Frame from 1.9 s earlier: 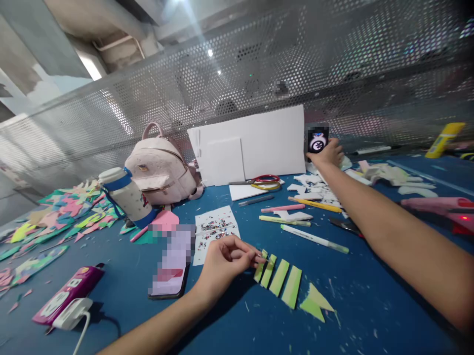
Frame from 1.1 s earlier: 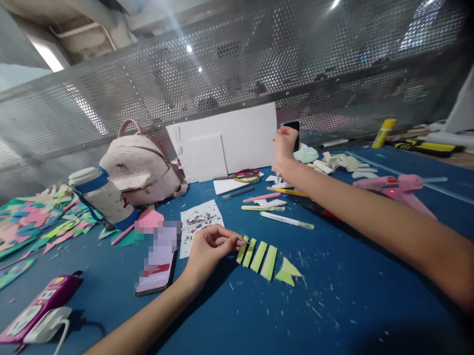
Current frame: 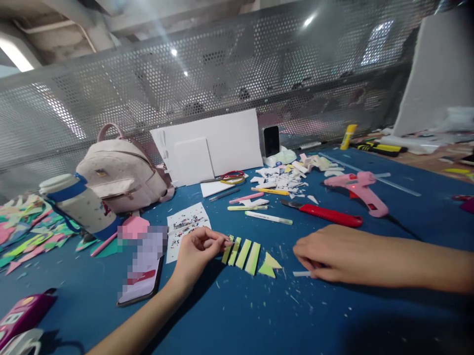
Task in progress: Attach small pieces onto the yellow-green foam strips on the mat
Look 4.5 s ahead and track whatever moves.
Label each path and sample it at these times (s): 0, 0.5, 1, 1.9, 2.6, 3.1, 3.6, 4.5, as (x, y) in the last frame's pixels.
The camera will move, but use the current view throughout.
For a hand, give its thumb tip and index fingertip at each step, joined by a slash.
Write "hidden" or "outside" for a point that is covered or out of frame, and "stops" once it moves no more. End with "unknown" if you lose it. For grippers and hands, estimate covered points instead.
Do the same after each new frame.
right hand: (317, 275)/(319, 276) (249, 217)/(242, 212) (226, 245)/(227, 236) (226, 245)/(230, 238) (230, 244)/(232, 239) (233, 243)/(231, 237) (232, 242)/(230, 239) (230, 238)/(231, 240)

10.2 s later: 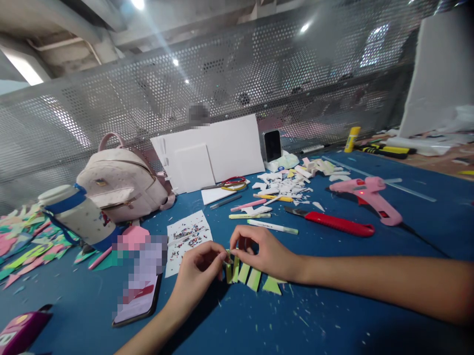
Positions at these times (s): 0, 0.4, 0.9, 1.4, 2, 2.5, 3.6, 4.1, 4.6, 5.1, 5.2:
left hand: (228, 251)/(229, 260) (228, 253)/(230, 260) (229, 258)/(230, 260) (229, 257)/(233, 267) (228, 254)/(231, 270) (227, 255)/(229, 269) (228, 252)/(230, 266) (229, 257)/(230, 270) stops

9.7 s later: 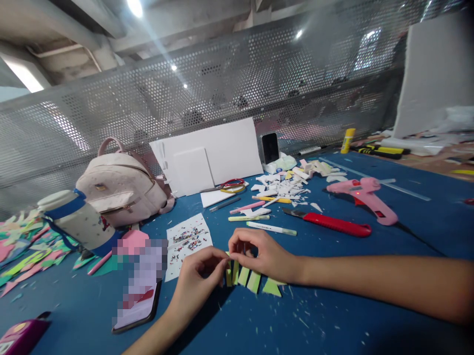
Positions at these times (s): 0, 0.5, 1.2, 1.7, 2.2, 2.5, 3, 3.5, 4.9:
left hand: (229, 259)/(231, 265) (231, 263)/(234, 271) (229, 258)/(229, 277) (229, 259)/(230, 277) (229, 257)/(231, 273) (228, 255)/(232, 271) (227, 256)/(233, 268) (228, 259)/(232, 276) (224, 258)/(228, 275)
right hand: (231, 257)/(233, 256) (232, 261)/(233, 260) (231, 263)/(234, 261) (232, 263)/(230, 260) (231, 255)/(232, 255) (231, 252)/(233, 252) (230, 249)/(234, 251) (232, 250)/(239, 249) (226, 262)/(230, 257)

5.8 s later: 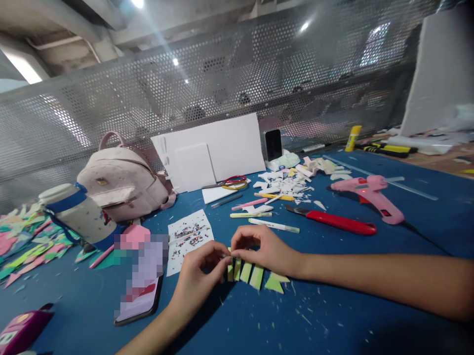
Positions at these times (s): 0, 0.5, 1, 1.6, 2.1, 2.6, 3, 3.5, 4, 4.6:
left hand: (232, 257)/(231, 259) (228, 256)/(229, 261) (228, 253)/(230, 260) (226, 253)/(227, 253) (225, 252)/(228, 255) (225, 251)/(230, 253) (225, 248)/(226, 254) (226, 254)/(228, 254) stops
right hand: (230, 255)/(232, 254) (232, 254)/(233, 253) (232, 254)/(234, 253) (233, 249)/(234, 250) (232, 249)/(234, 250) (233, 245)/(235, 244) (235, 233)/(239, 233) (235, 251)/(237, 253) stops

